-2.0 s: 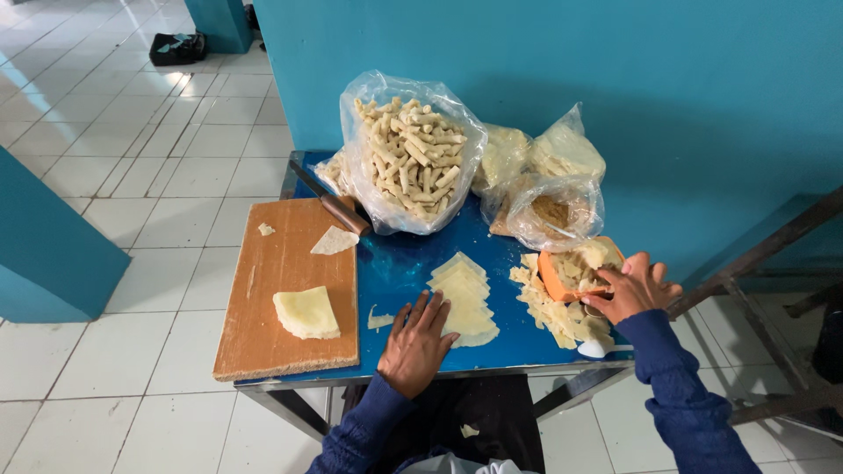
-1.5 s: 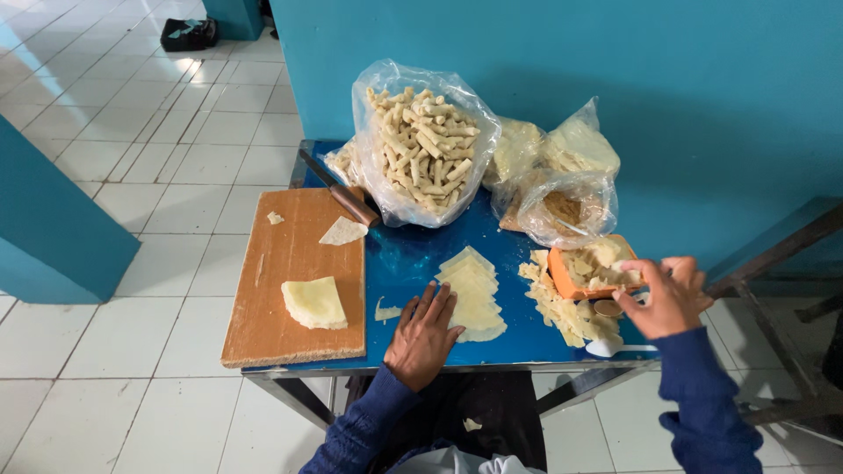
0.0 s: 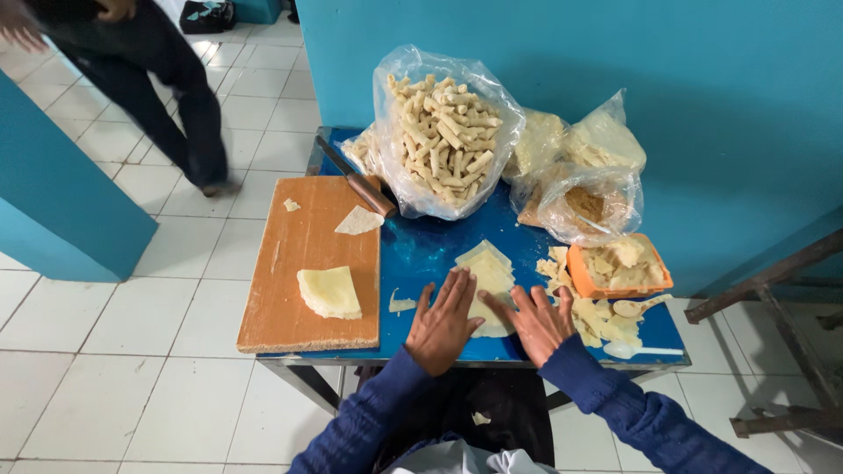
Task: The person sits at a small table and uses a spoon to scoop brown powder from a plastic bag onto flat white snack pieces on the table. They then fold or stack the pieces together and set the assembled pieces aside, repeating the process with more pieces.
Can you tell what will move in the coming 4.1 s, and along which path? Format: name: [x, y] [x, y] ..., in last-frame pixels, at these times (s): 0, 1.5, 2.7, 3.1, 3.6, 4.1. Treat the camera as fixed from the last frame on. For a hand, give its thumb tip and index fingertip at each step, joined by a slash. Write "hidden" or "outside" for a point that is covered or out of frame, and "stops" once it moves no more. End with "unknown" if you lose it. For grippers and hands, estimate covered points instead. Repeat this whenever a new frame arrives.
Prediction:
left hand: [482, 322]/[472, 278] [483, 323]/[469, 280] [466, 330]/[447, 311] [460, 329]/[452, 319] [461, 327]/[455, 325] [462, 328]/[455, 313]
right hand: [526, 313]/[486, 292] [534, 285]/[499, 254] [591, 226]/[593, 227] [609, 227]/[608, 222] [607, 221]/[604, 218] [633, 233]/[629, 224]

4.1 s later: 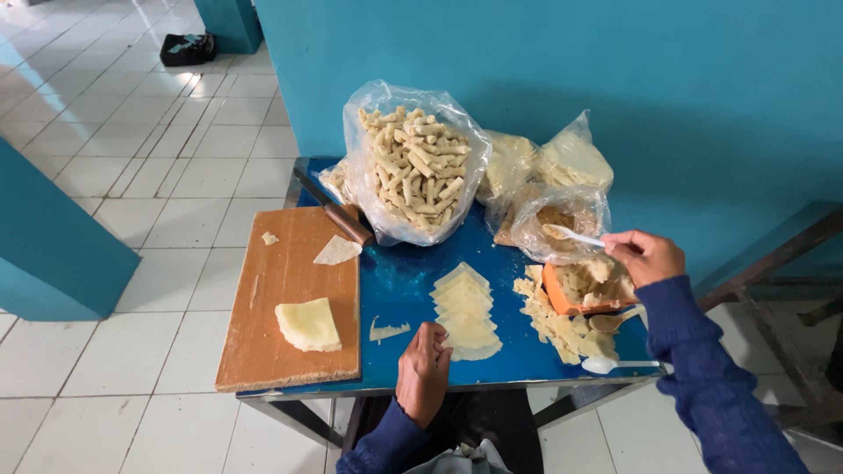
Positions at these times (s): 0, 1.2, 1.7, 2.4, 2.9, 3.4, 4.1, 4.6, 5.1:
white plastic spoon: [577, 237] [519, 323] [567, 242] stops
thin pale pastry wrapper: [472, 341] [473, 342] [475, 342] [474, 343] [469, 343] [469, 336] [469, 333] [466, 325] [470, 309]
left hand: [448, 350]/[440, 334] [458, 345]/[453, 328] [462, 354]/[461, 332] [457, 346]/[461, 332] [465, 362]/[464, 343] [461, 337]/[464, 334] [463, 334]/[464, 330] [462, 352]/[463, 332] [483, 372]/[475, 334]
right hand: [609, 245]/[605, 237] [553, 332]/[548, 323] [578, 266]/[569, 246] [501, 346]/[497, 337] [486, 348]/[481, 338] [481, 339]/[477, 334] [482, 336]/[478, 326] [492, 339]/[472, 315] [477, 318]/[468, 276]

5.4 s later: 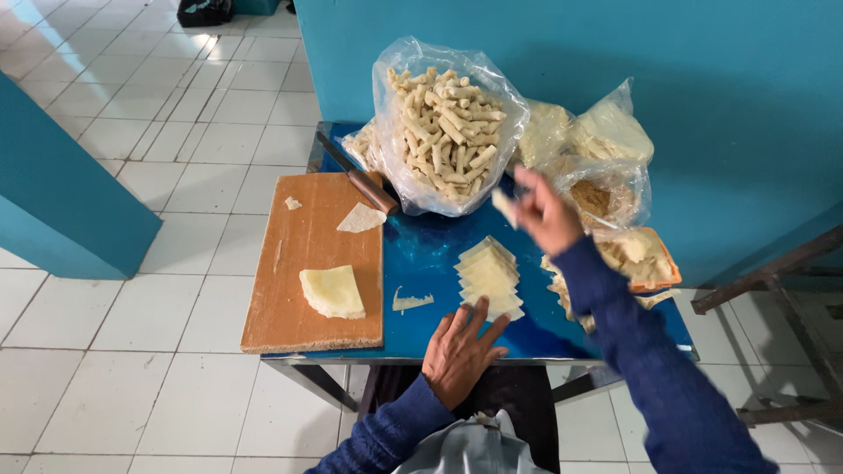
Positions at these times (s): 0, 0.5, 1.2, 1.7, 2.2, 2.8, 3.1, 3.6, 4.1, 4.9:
white plastic spoon: [602, 221] [602, 221] [604, 209] [611, 212] [558, 273] [518, 314] [514, 315] [543, 294] [603, 219] [603, 219]
left hand: [503, 352]/[505, 313] [501, 353]/[508, 318] [472, 311]/[458, 296] [469, 305]/[466, 302] [467, 305]/[465, 294] [473, 312]/[463, 283] [473, 311]/[467, 289] [471, 308]/[471, 290] [466, 299]/[464, 300] [476, 302]/[478, 299]
right hand: [508, 206]/[518, 167] [603, 184]/[593, 184] [618, 204]/[611, 207] [624, 213]/[624, 208] [593, 288]/[586, 278] [551, 331]/[545, 320] [548, 336]/[538, 319] [575, 316]/[567, 301] [568, 265]/[560, 259] [522, 312]/[528, 307]

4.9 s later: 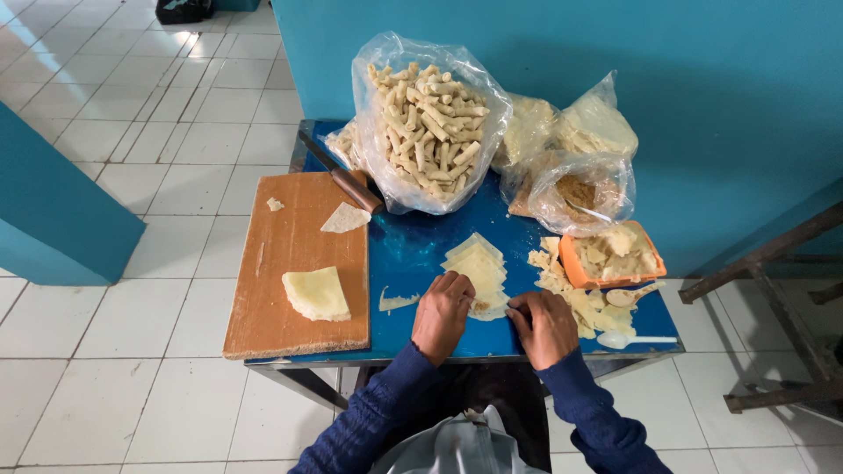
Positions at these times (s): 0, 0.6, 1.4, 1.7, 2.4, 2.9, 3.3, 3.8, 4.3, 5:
thin pale pastry wrapper: [485, 305] [483, 309] [483, 298] [482, 299] [481, 297] [480, 294] [480, 291] [481, 276] [501, 212] hidden
left hand: [465, 299]/[468, 296] [474, 298]/[473, 290] [475, 297]/[479, 295] [475, 295]/[477, 295] [476, 302]/[477, 294] [470, 291]/[470, 282] [466, 320]/[475, 297] [479, 330]/[480, 302] [486, 332]/[490, 302] [480, 334]/[487, 304]
right hand: [511, 308]/[517, 303] [502, 317]/[497, 303] [495, 295]/[496, 291] [494, 302]/[491, 296] [490, 299]/[490, 295] [488, 299]/[488, 292] [507, 304]/[487, 277] [491, 281]/[479, 245] [509, 214]/[509, 184] [595, 209]/[596, 206]

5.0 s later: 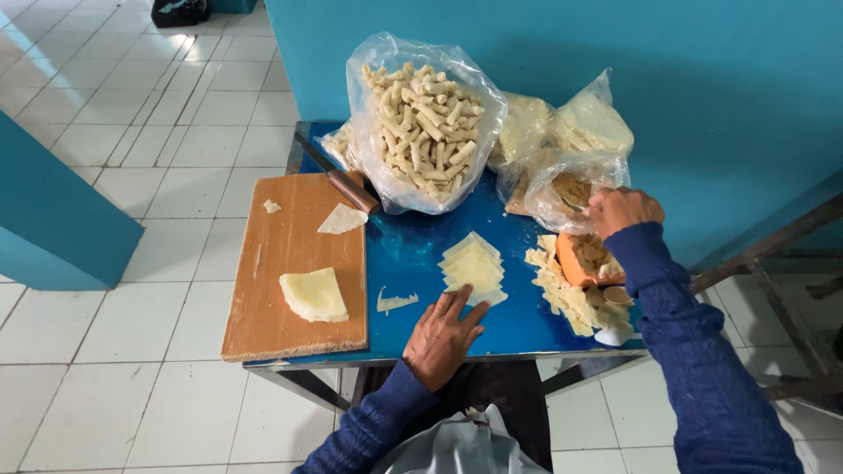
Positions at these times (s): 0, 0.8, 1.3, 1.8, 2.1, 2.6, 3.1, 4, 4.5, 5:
white plastic spoon: [587, 211] [591, 204] [562, 231] [499, 288] [495, 291] [501, 286] [536, 257] [585, 211] stops
left hand: [479, 333]/[486, 303] [464, 301]/[450, 287] [461, 299]/[458, 286] [459, 296]/[454, 275] [460, 294]/[455, 273] [461, 292]/[459, 272] [460, 291]/[462, 272] [470, 306]/[473, 282] [475, 310]/[474, 286] [470, 281]/[470, 280]
right hand: [593, 207]/[593, 204] [602, 199]/[603, 194] [595, 243]/[585, 232] [528, 293]/[524, 289] [528, 299]/[521, 291] [531, 291]/[527, 286] [568, 268]/[566, 264] [501, 293]/[506, 288] [498, 299]/[492, 291] [490, 282]/[488, 275]

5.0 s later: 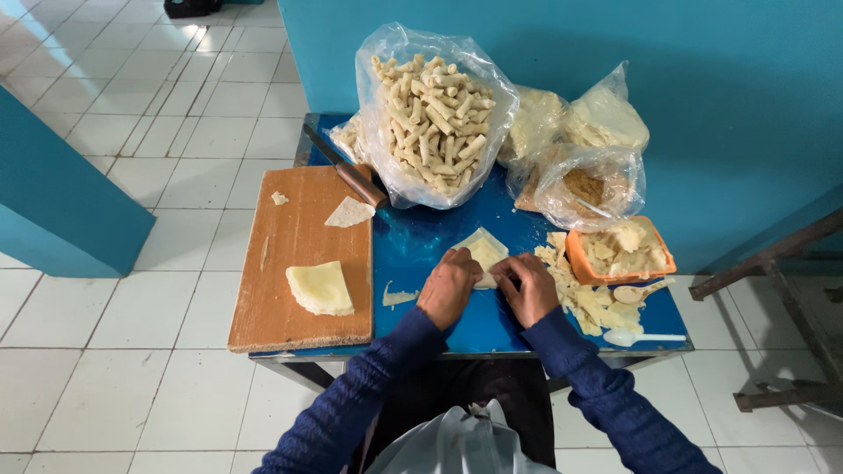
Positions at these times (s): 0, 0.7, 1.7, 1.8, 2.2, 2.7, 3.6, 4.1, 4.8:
thin pale pastry wrapper: [485, 279] [483, 284] [482, 278] [481, 277] [486, 276] [485, 259] hidden hidden hidden
left hand: [477, 277]/[478, 276] [480, 287]/[478, 280] [478, 274]/[477, 269] [478, 282]/[476, 267] [475, 280]/[472, 262] [481, 309]/[484, 280] [490, 311]/[491, 281] [488, 315]/[494, 290] [462, 278]/[453, 266]
right hand: [497, 278]/[496, 272] [489, 289]/[493, 280] [486, 280]/[488, 272] [488, 278]/[489, 272] [503, 285]/[492, 271] [502, 258]/[479, 225] [502, 65]/[504, 41] [600, 200]/[599, 197] [608, 197]/[606, 200]

